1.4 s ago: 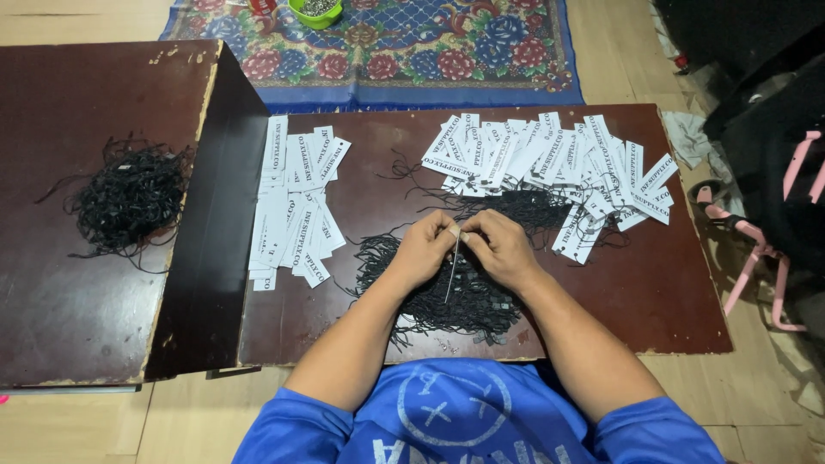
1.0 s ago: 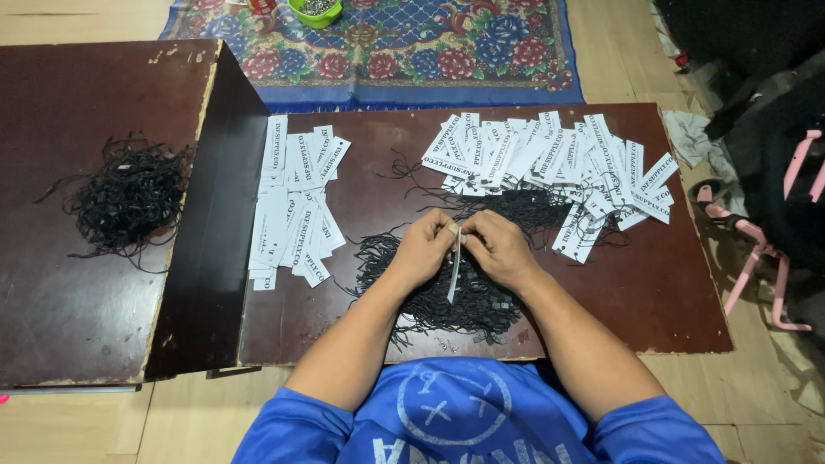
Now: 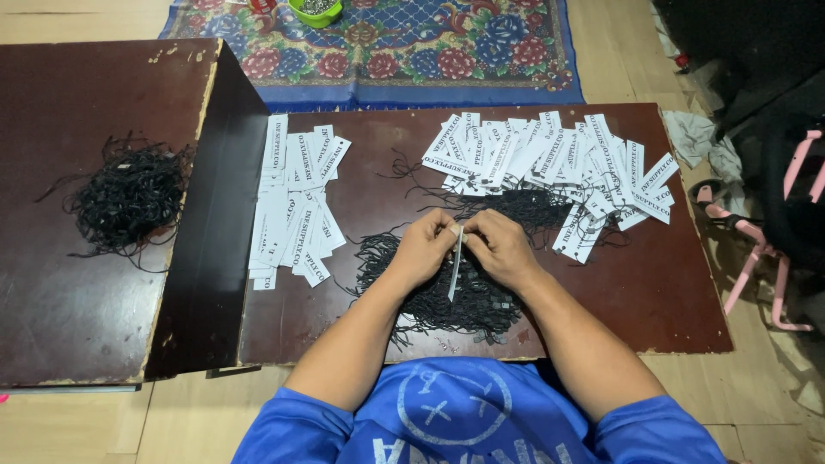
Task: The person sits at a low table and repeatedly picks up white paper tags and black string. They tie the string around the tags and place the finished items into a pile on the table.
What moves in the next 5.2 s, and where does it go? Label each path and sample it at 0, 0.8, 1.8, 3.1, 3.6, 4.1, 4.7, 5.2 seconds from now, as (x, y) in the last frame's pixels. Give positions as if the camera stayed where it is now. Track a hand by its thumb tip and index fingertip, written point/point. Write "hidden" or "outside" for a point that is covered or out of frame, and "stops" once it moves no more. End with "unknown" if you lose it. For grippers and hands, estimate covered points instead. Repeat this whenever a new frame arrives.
white paper tag: (456, 264) (456, 266) (447, 212) (498, 160) hidden hidden hidden hidden
black string: hidden hidden (423, 232) (507, 200) hidden hidden hidden hidden
left hand: (455, 228)/(455, 234) (455, 228)/(454, 236) (416, 199)/(416, 203) (387, 185)/(383, 169) (409, 199)/(414, 185) (422, 203)/(427, 193) (455, 229)/(458, 218) (454, 238)/(454, 236)
right hand: (464, 233)/(462, 233) (464, 233)/(456, 220) (475, 224)/(473, 226) (518, 191)/(531, 172) (461, 248)/(462, 246) (463, 258)/(469, 250) (467, 236)/(464, 236) (471, 231)/(464, 230)

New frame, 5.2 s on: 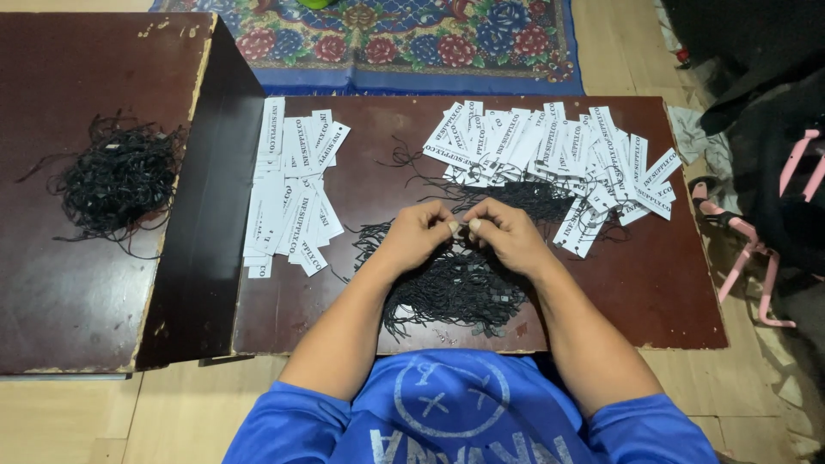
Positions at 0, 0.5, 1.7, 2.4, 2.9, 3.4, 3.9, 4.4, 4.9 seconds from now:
black string: (463, 229) (461, 231) (480, 206) (471, 193) (465, 229) (466, 229) (464, 233) stops
left hand: (455, 229)/(454, 228) (453, 225)/(456, 227) (450, 212)/(451, 219) (431, 194)/(430, 193) (463, 218)/(463, 215) (463, 222)/(453, 229) (462, 223)/(454, 235) (440, 201)/(433, 207) (292, 208)/(283, 207)
right hand: (473, 223)/(465, 222) (469, 222)/(470, 217) (520, 190)/(518, 197) (526, 189)/(520, 193) (473, 225)/(470, 225) (470, 226)/(471, 211) (462, 228)/(460, 228) (471, 220)/(467, 225) (467, 219)/(465, 228)

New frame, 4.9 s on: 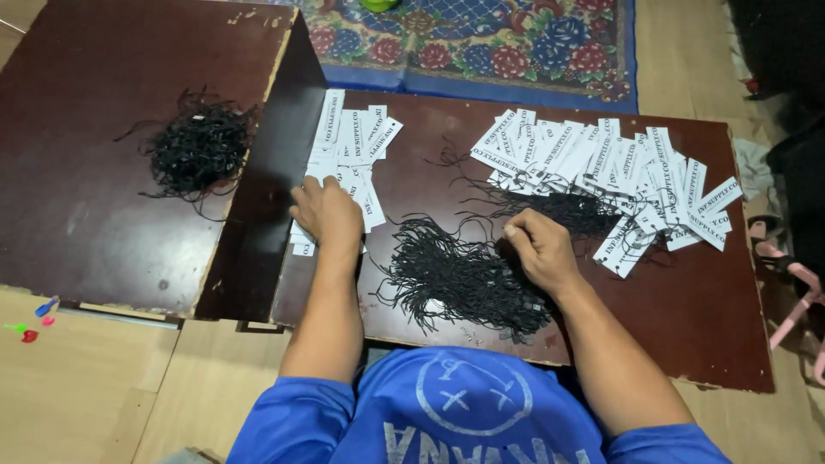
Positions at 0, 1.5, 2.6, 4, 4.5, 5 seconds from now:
white paper tag: hidden hidden hidden hidden (398, 207) (481, 220)
left hand: (341, 194)/(332, 192) (338, 191)/(326, 179) (347, 190)/(330, 186) (350, 177)/(340, 169) (391, 187)/(376, 168) (473, 211)/(469, 176)

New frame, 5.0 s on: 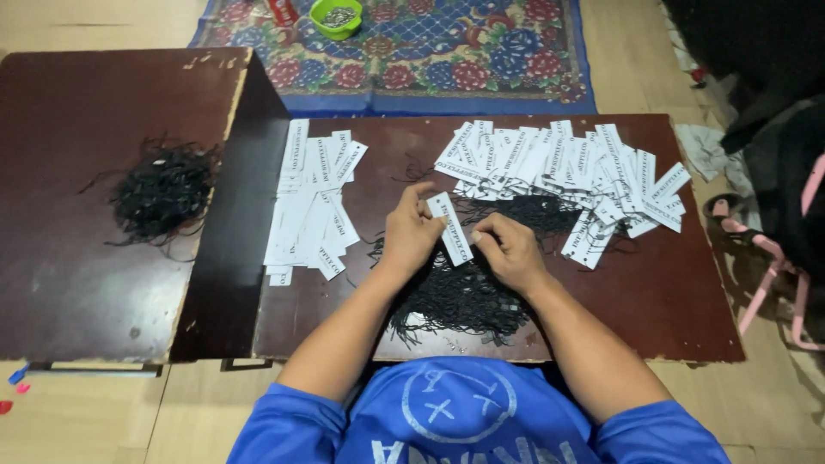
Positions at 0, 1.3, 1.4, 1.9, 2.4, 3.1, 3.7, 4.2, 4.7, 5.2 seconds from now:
white paper tag: (450, 229) (465, 247) (465, 247) (456, 243) (443, 230) (445, 236) (449, 248) (451, 252) (454, 257) (466, 262)
left hand: (440, 222)/(433, 189) (465, 236)/(472, 214) (465, 236)/(470, 211) (454, 237)/(461, 208) (440, 224)/(436, 196) (445, 221)/(451, 204) (451, 226)/(461, 214) (461, 235)/(470, 224) (467, 241)/(473, 226) (467, 239)/(469, 226)
right hand: (474, 231)/(473, 233) (472, 232)/(474, 234) (470, 232)/(473, 235) (473, 226)/(471, 235) (464, 245)/(461, 248) (476, 230)/(473, 236) (464, 235)/(463, 240) (474, 227)/(473, 232) (478, 225)/(476, 231) (471, 231)/(473, 236)

